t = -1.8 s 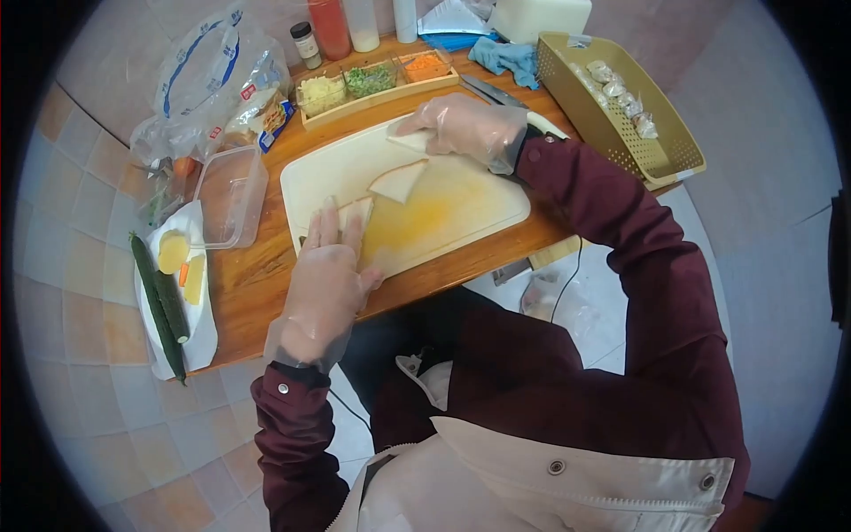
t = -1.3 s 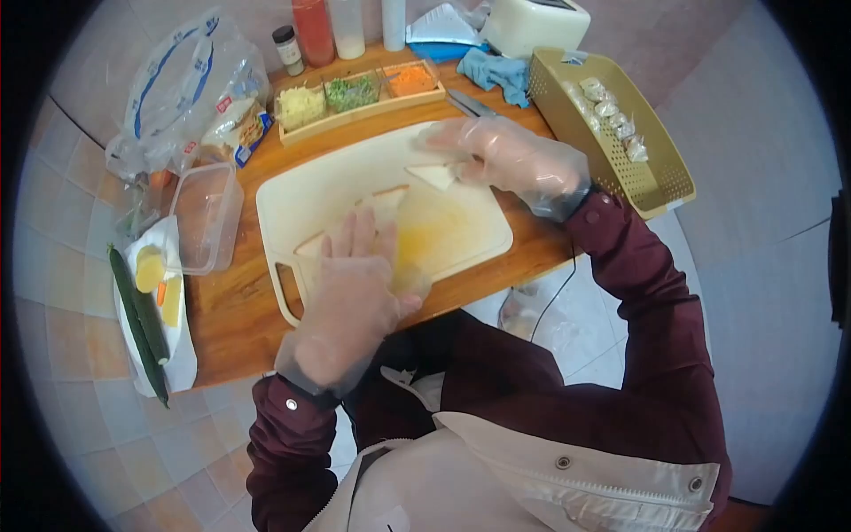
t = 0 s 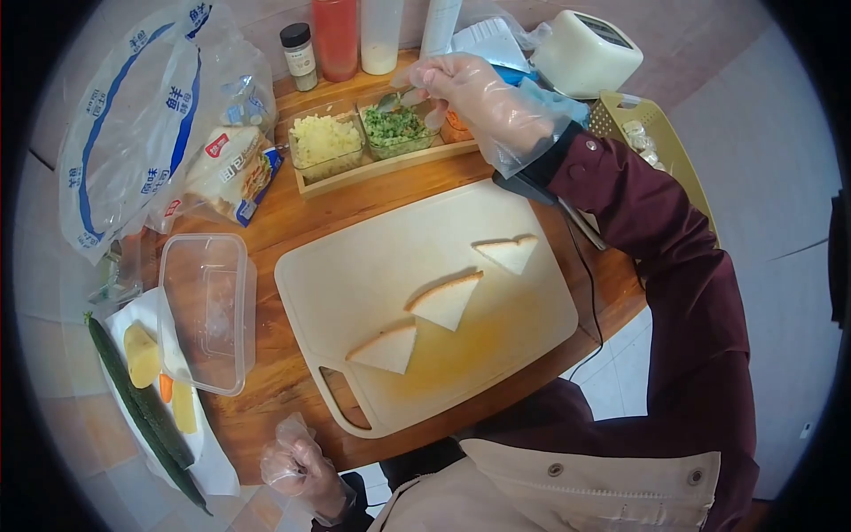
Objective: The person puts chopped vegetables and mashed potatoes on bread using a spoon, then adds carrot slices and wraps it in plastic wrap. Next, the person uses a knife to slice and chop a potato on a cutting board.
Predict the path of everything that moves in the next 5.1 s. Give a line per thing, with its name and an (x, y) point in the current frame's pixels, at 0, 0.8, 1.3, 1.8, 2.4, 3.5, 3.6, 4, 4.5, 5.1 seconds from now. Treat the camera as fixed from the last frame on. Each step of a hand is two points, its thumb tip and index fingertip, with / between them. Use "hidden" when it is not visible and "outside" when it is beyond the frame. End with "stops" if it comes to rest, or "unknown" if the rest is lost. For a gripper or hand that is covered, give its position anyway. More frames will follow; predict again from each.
metal spoon: (396, 98) (415, 116) (421, 114) (427, 105) (480, 271) (490, 279) (492, 278) (484, 275) (486, 271) (508, 265)
portion of chopped green vegetables: hidden hidden hidden (401, 114) (451, 281) (452, 298) (452, 298) (449, 295) (451, 294) (444, 301)
left hand: (295, 436)/(302, 454) (296, 435)/(304, 447) (300, 434)/(305, 453) (300, 435)/(306, 451) (322, 444)/(262, 416) (436, 337)/(464, 287) (441, 339)/(470, 290) (432, 336)/(460, 288) (427, 329)/(453, 287) (423, 337)/(438, 291)
right hand: (420, 73)/(401, 83) (433, 95)/(415, 112) (438, 90)/(424, 109) (449, 91)/(434, 101) (522, 241)/(497, 257) (503, 262)/(484, 269) (502, 264)/(482, 269) (497, 256)/(481, 260) (498, 254)/(481, 257) (535, 246)/(509, 253)

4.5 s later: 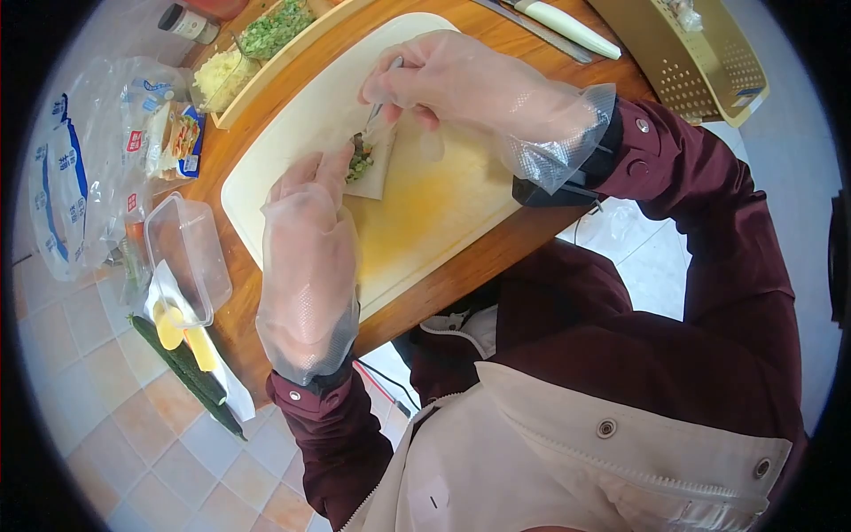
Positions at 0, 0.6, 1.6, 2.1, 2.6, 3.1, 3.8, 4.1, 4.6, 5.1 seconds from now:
metal spoon: (372, 120) (376, 103) (355, 131) (369, 124) (349, 127) outside (257, 16) (268, 3) (315, 130) (324, 145)
left hand: (325, 209)/(344, 152) (310, 221)/(319, 163) (341, 260)/(342, 205) (329, 277)/(345, 208) (296, 316)/(269, 288) (271, 352)/(291, 376) (271, 346)/(290, 376) (274, 345)/(290, 375) (276, 352)/(263, 340) (362, 277)/(301, 210)
right hand: (366, 95)/(370, 106) (395, 64)/(384, 88) (385, 87)/(373, 98) (393, 86)/(384, 97) (363, 83)/(366, 99) outside outside/(261, 3) outside (309, 69)/(328, 92) (326, 97)/(333, 117)

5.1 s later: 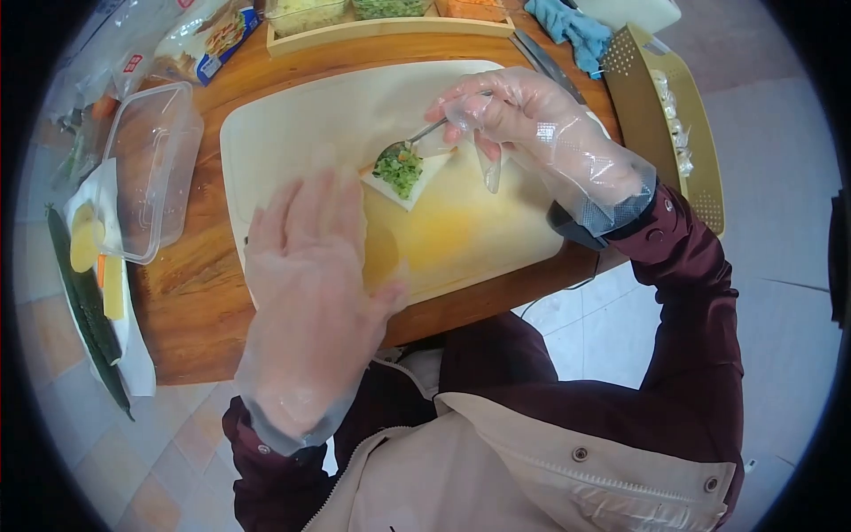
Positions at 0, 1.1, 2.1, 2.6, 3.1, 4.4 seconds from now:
metal spoon: (418, 137) (432, 143) (433, 141) (436, 146) (415, 148) (472, 131)
left hand: (369, 282)/(349, 185) (382, 265)/(369, 174) (384, 267)/(362, 181) (388, 264)/(361, 186) (402, 271)/(371, 188) (372, 296)/(370, 202)
right hand: (462, 100)/(437, 118) (478, 140)/(448, 141) (492, 131)/(455, 133) (490, 134)/(455, 133) (461, 139)/(438, 137) (526, 127)/(494, 119)

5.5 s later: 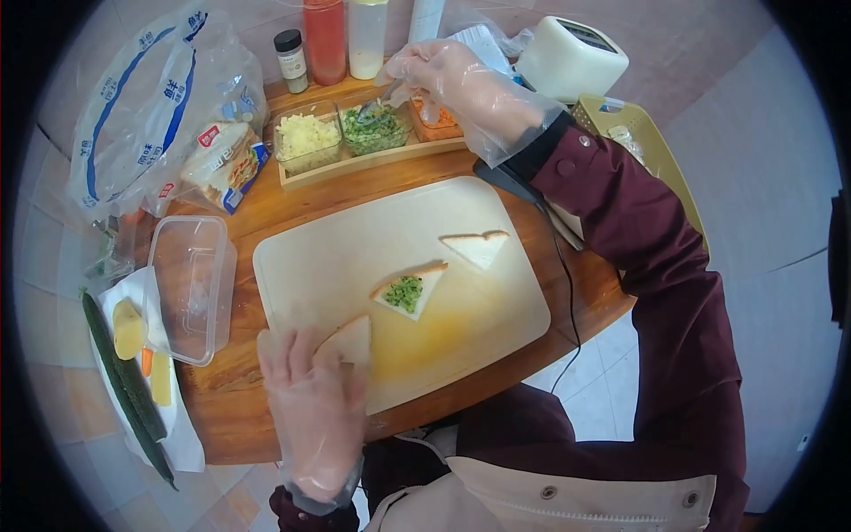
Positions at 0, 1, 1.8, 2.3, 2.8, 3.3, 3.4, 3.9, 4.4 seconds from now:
metal spoon: (382, 100) (398, 110) (416, 102) (502, 256) (460, 260) (448, 263) stops
left hand: (348, 378)/(335, 362) (275, 407)/(256, 395) (275, 404)/(253, 389) (286, 413)/(255, 387) (416, 377)/(378, 320) (426, 351)/(392, 293) (425, 349)/(391, 294) (419, 352)/(403, 284) (417, 355)/(417, 286)
right hand: (398, 59)/(386, 77) (405, 91)/(393, 106) (455, 77)/(436, 93) (545, 232)/(515, 246) (496, 206)/(475, 228) (462, 217)/(451, 244) (461, 213)/(452, 242) (455, 218)/(448, 245) (457, 222)/(447, 244)

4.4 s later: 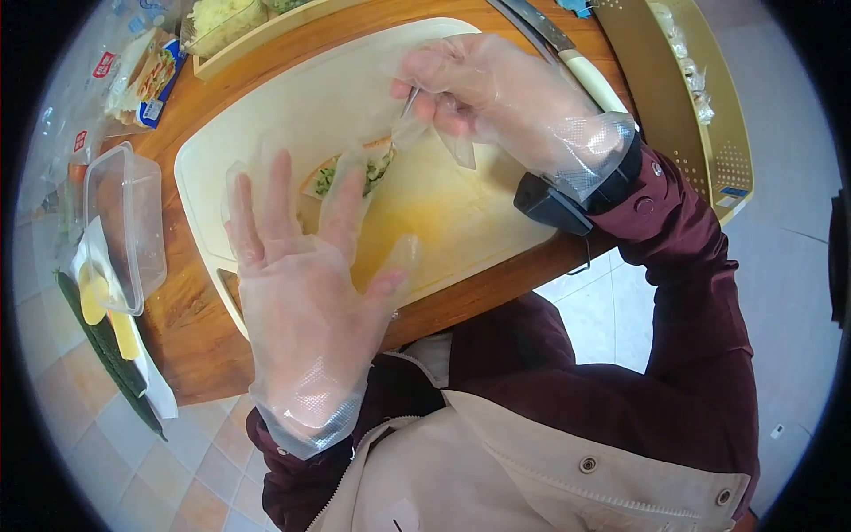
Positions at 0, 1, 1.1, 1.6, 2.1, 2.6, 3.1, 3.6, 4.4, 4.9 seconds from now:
metal spoon: (400, 126) (403, 116) (403, 114) (401, 110) (404, 107) (401, 107) (401, 111) stops
left hand: (364, 269)/(352, 171) (375, 266)/(361, 151) (378, 267)/(372, 153) (382, 253)/(375, 151) (380, 251)/(373, 152) (365, 263)/(358, 158) (372, 269)/(356, 173) (365, 275)/(350, 185) (396, 269)/(353, 185) (405, 270)/(346, 190)

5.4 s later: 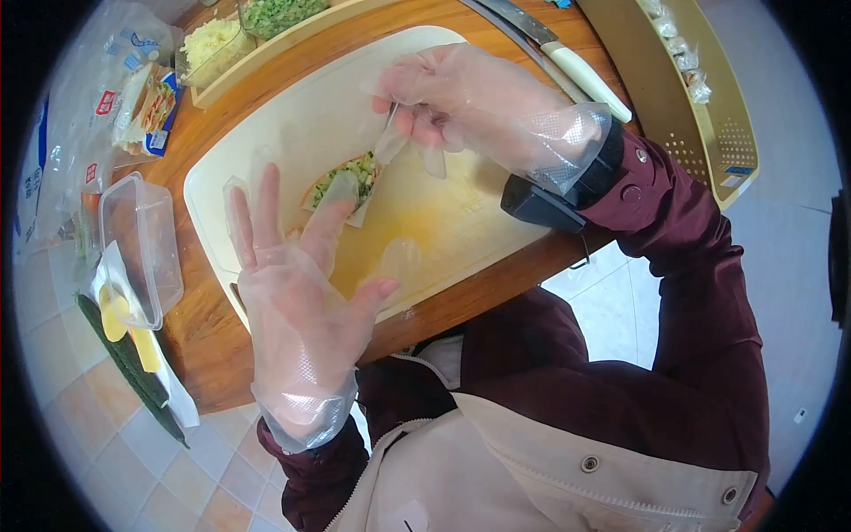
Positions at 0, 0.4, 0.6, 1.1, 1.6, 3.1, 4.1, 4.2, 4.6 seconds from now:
left hand: (408, 272)/(335, 205) (391, 272)/(348, 202) (405, 273)/(336, 201) (428, 277)/(347, 191) (421, 272)/(346, 189) (414, 272)/(341, 199) (402, 289)/(316, 207) (397, 297)/(293, 203) (411, 290)/(319, 195)

